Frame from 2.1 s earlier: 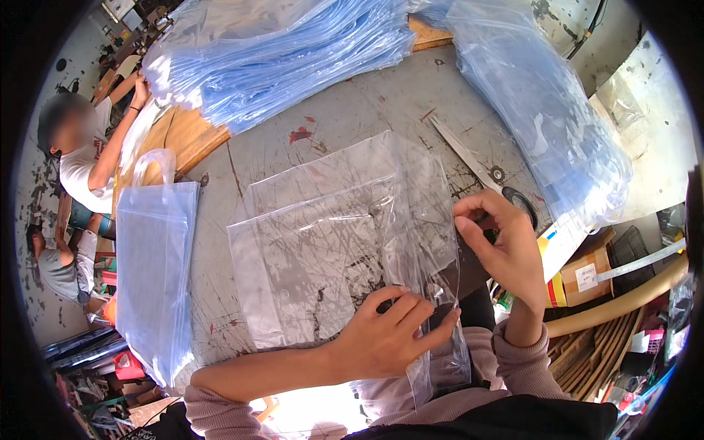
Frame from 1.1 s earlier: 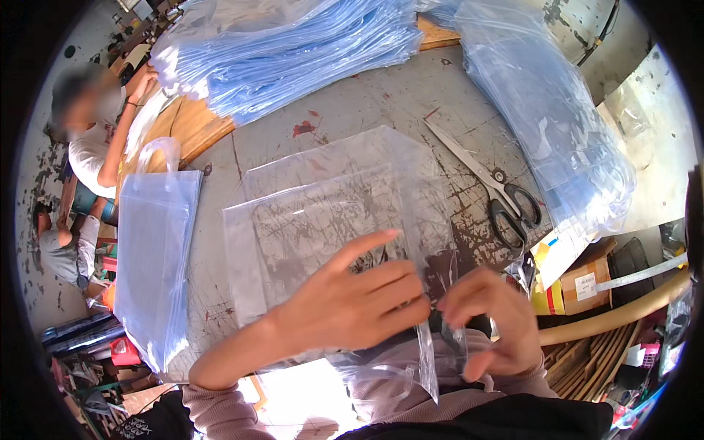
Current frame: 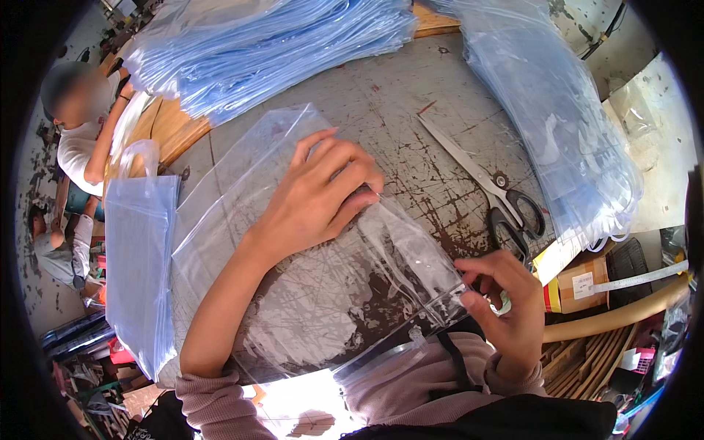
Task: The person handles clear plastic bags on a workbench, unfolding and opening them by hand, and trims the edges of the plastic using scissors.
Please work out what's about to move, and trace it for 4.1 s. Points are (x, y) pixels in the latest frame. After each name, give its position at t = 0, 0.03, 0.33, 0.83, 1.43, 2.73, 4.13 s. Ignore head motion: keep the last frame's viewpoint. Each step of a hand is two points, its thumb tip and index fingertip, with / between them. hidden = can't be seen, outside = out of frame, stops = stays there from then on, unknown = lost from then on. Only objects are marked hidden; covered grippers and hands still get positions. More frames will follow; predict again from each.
black-handled scissors: (492, 189) (492, 189) (492, 189) (492, 189) (492, 189) (492, 189) (496, 224)
left hand: (369, 198)/(372, 189) (370, 198)/(373, 188) (369, 202)/(373, 195) (360, 203)/(382, 201) (377, 210)/(385, 200) unknown
right hand: (460, 295)/(463, 264) (460, 292)/(463, 259) (437, 250)/(429, 229) (424, 264)/(439, 257) (444, 282)/(454, 277) (448, 267)/(453, 269) (502, 274)/(516, 234)

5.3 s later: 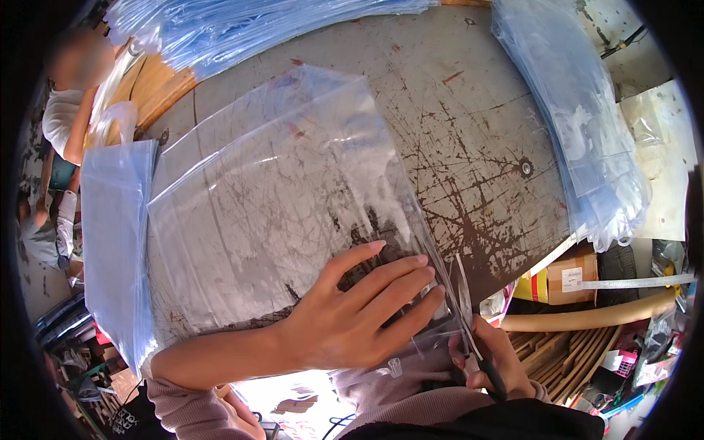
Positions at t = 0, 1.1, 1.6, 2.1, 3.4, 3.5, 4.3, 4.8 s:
black-handled scissors: (468, 332) (460, 324) (459, 319) stops
left hand: (407, 312)/(431, 294) (408, 309)/(436, 294) (408, 311)/(436, 296) (406, 312)/(437, 294) (408, 314)/(436, 293) (408, 315)/(435, 292) (405, 325)/(437, 305) (403, 327)/(431, 307)
right hand: (463, 388)/(455, 343) (449, 385)/(448, 337) (449, 383)/(448, 334) (454, 377)/(448, 335) (448, 374)/(445, 327) (449, 373)/(444, 327) (439, 378)/(456, 325) (441, 378)/(457, 325)

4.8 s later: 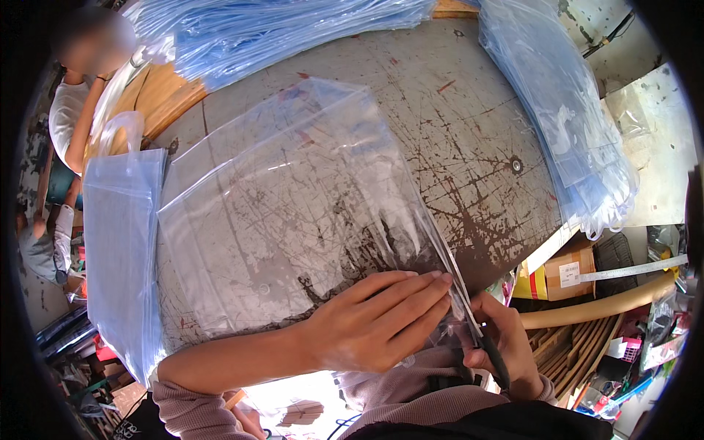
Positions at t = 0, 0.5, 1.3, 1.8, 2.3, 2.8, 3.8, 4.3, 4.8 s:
clear plastic bag: (304, 235) (305, 235) (304, 237) (306, 239) (312, 235) (312, 237) (308, 237) (306, 242) (323, 258)
black-handled scissors: (465, 302) (466, 301) (465, 299) (469, 299) (502, 206) (504, 196) stops
left hand: (414, 319)/(439, 298) (414, 321)/(436, 300) (412, 324)/(435, 304) (420, 325)/(441, 306) (426, 336)/(456, 321) (424, 341)/(447, 328) (427, 339)/(452, 316) (422, 308)/(417, 277) (431, 328)/(443, 285)
right hand: (453, 367)/(463, 317) (457, 365)/(462, 316) (457, 359)/(461, 313) (462, 360)/(468, 313) (506, 266)/(529, 219) (495, 266)/(503, 229) (453, 276)/(448, 257) (418, 185)/(416, 167) (508, 136)/(520, 132)

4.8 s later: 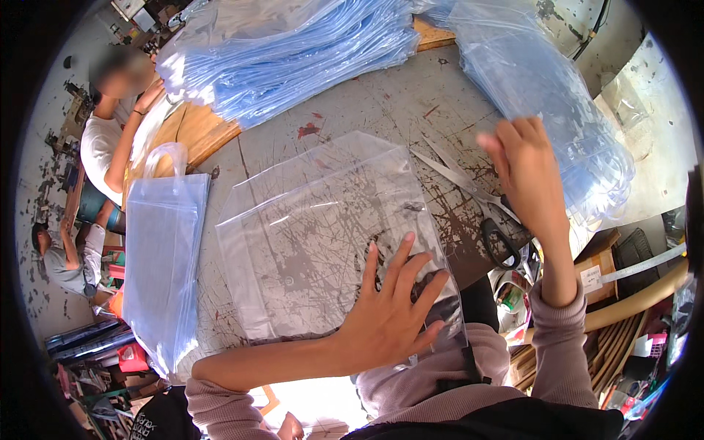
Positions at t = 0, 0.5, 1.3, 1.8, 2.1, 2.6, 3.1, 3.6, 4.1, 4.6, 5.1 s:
clear plastic bag: (339, 262) (343, 262) (354, 270) (348, 264) stops
black-handled scissors: (480, 195) (487, 205) (484, 331) (471, 325) (466, 315) (465, 307) (466, 307) (465, 301) (463, 297) stops
left hand: (436, 323)/(442, 281) (418, 241)/(438, 223) (439, 262)/(445, 253) (445, 261)/(455, 233) (443, 269)/(459, 222) (437, 274)/(455, 192) (438, 273)/(453, 190) (439, 272)/(452, 191) (437, 269)/(451, 190) (437, 266)/(450, 189) (436, 260)/(447, 184)
right hand: (483, 144)/(496, 139) (501, 241)/(508, 206) (483, 379)/(474, 355) (462, 380)/(459, 335) (457, 369)/(453, 330) (479, 356)/(453, 330) (470, 362)/(452, 335) (471, 356)/(452, 331) (464, 350)/(448, 321) (459, 348)/(450, 315) (449, 355)/(451, 318)

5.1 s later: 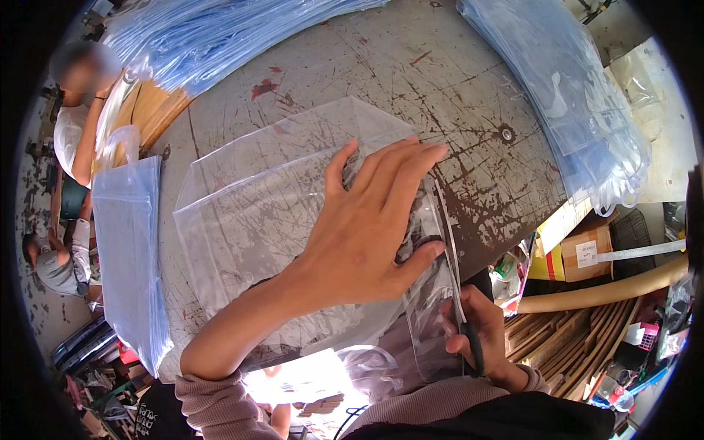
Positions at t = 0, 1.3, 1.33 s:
black-handled scissors: (455, 284) (506, 156) (506, 156)
left hand: (425, 244)/(441, 150) (416, 294)/(446, 292) (417, 295)/(447, 292)
right hand: (439, 356)/(443, 306) (522, 213)/(531, 181) (522, 215)/(530, 184)

